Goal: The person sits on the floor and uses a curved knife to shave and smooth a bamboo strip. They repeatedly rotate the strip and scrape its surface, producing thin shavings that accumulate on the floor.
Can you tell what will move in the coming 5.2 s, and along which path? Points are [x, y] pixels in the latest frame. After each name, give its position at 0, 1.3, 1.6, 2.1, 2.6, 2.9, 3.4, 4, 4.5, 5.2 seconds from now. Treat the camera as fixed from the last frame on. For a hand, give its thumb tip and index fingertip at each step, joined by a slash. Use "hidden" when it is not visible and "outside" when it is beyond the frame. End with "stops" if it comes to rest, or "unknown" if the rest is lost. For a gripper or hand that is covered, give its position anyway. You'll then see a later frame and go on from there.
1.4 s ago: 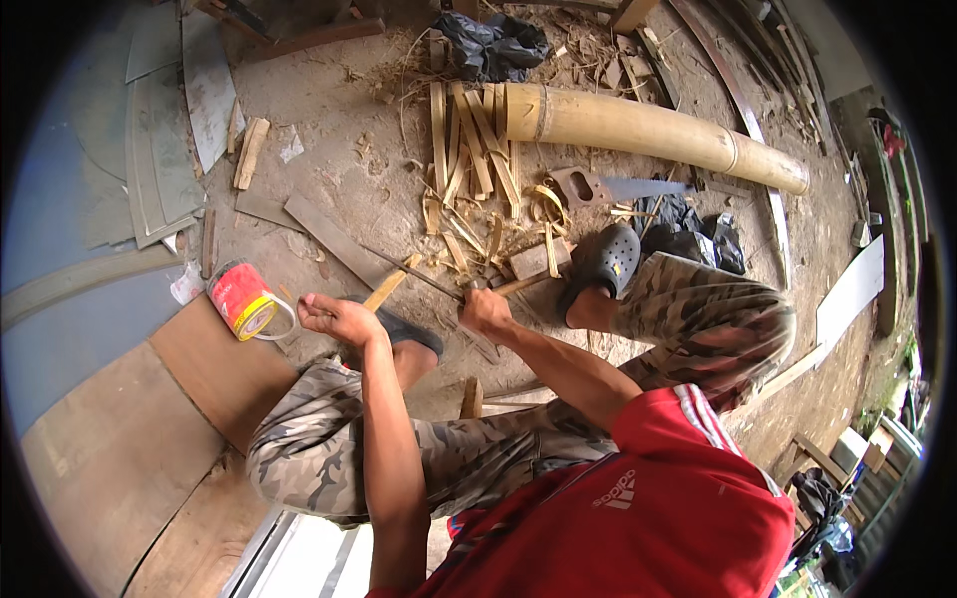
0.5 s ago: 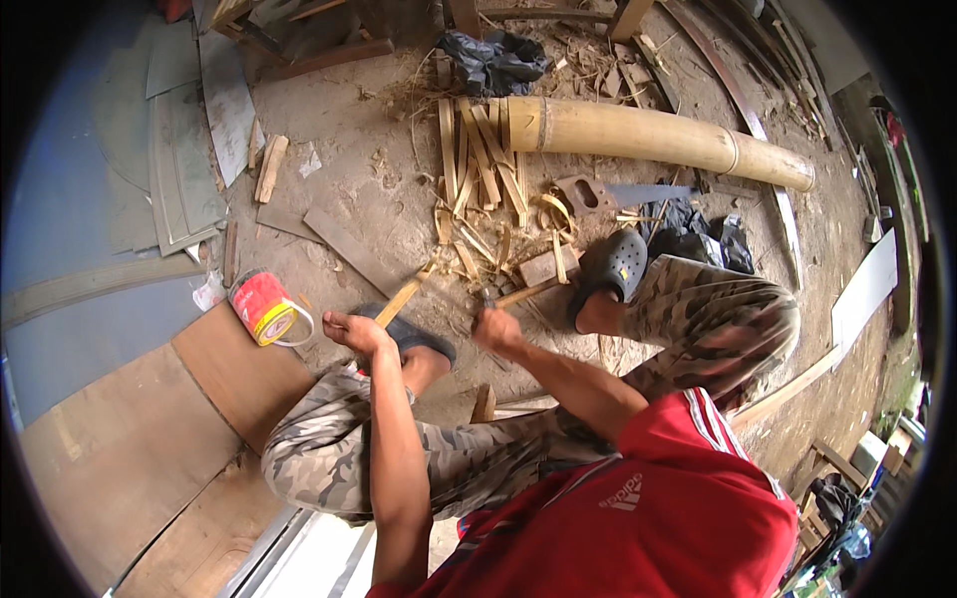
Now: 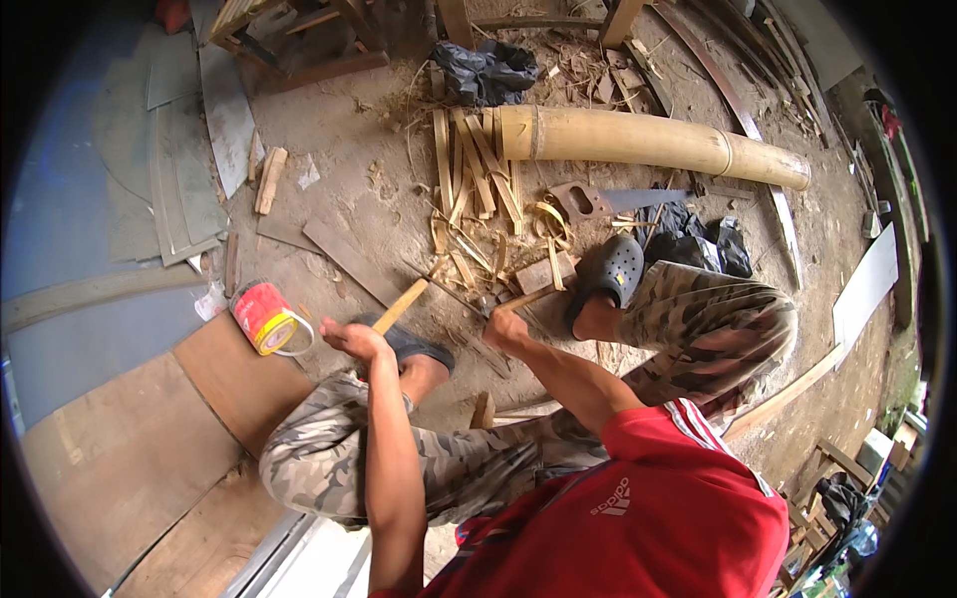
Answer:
bamboo strip: [390, 315] [415, 297] [417, 226] [434, 251] [377, 261] [389, 261] [407, 269] [421, 277] [422, 284] [393, 274]
curved machete knife: [453, 295] [479, 250] [446, 92] [446, 68] [369, 336] [378, 294] [409, 243] [405, 243] [413, 239] [435, 162]
left hand: [319, 330]/[324, 321] [413, 312]/[420, 307] [415, 291]/[423, 275] [451, 335]/[466, 311] [417, 335]/[395, 294] [421, 329]/[404, 293] [436, 325]/[415, 284] [441, 333]/[418, 293] [443, 340]/[417, 296] [425, 352]/[396, 302]
right hand: [487, 328]/[490, 330] [486, 275]/[497, 275] [482, 167]/[503, 171] [437, 167]/[450, 169] [441, 282]/[449, 269] [462, 248]/[463, 241] [477, 221]/[478, 224] [469, 225]/[477, 217] [470, 214]/[491, 214] [503, 180]/[516, 185]

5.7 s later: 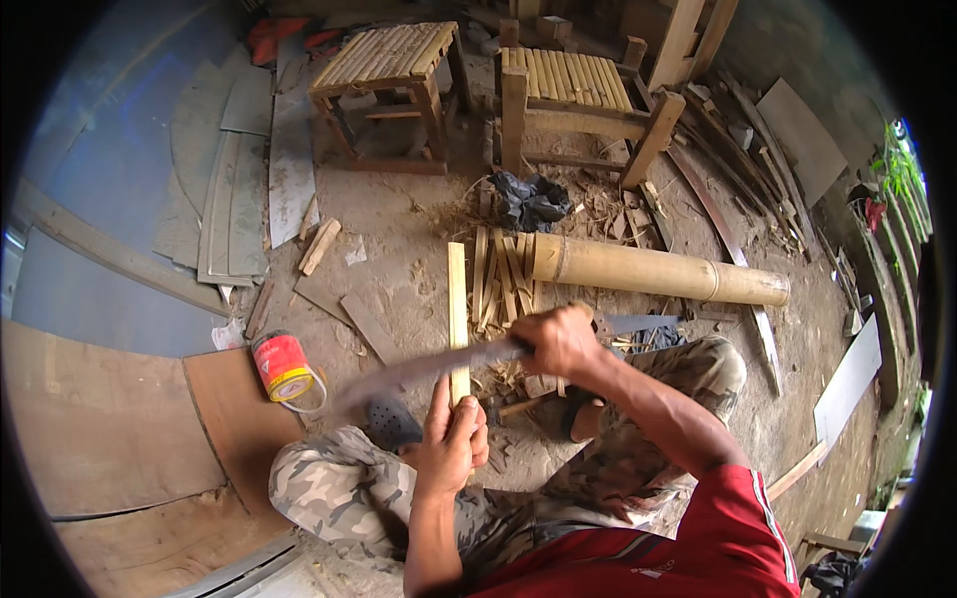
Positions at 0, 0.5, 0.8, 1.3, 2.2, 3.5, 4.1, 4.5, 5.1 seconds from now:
bamboo strip: [459, 338] [460, 343] [458, 350] [457, 356] [449, 361] [444, 365] [453, 363] stops
curved machete knife: [446, 360] [445, 363] [466, 324] [464, 339] [468, 275] [439, 353] [441, 346] [461, 303] [455, 323]
left hand: [474, 404]/[455, 365] [469, 403]/[453, 366] [466, 407]/[447, 367] [466, 404]/[447, 367] [461, 411]/[441, 373] [445, 391]/[463, 378] [454, 397]/[470, 375] [460, 405]/[473, 384] [461, 411]/[472, 390]
right hand: [515, 335]/[520, 331] [519, 328]/[523, 323] [528, 308]/[530, 307] [524, 312]/[533, 317] [522, 309]/[526, 315] [504, 354]/[513, 344] [512, 331]/[519, 328] [517, 313]/[528, 313] [518, 308]/[535, 313]

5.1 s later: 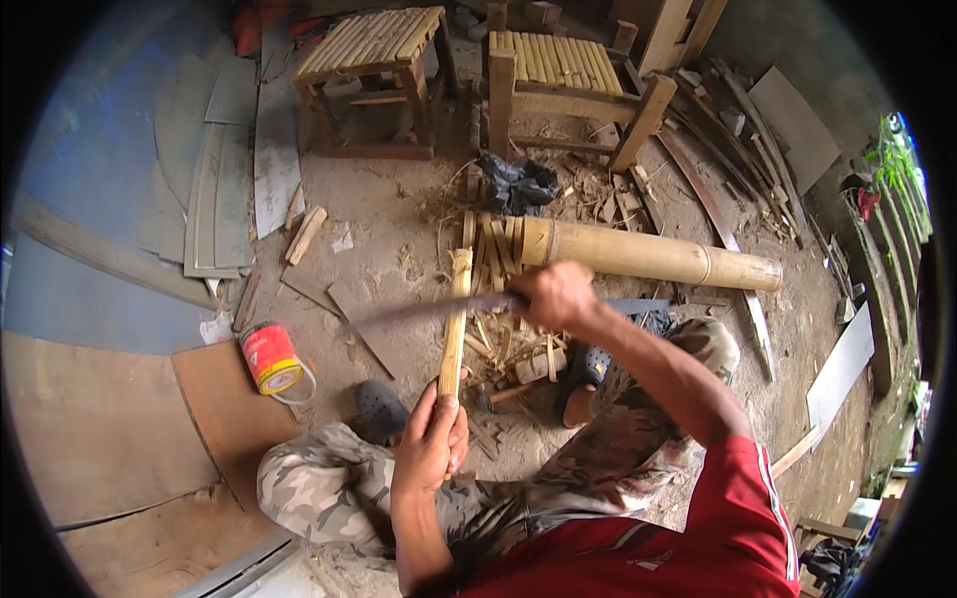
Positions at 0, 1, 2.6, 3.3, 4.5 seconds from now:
bamboo strip: [452, 348] [440, 331] [362, 317] [413, 332] [452, 301]
curved machete knife: [449, 306] [496, 261] [442, 270] [555, 204] [422, 384]
left hand: [456, 398]/[467, 375] [445, 388]/[455, 367] [406, 354]/[396, 333] [327, 364]/[336, 356] [460, 384]/[467, 363]
right hand: [514, 291]/[530, 296] [532, 283]/[537, 291] [471, 359]/[491, 361] [532, 265]/[541, 281] [508, 364]/[512, 353]

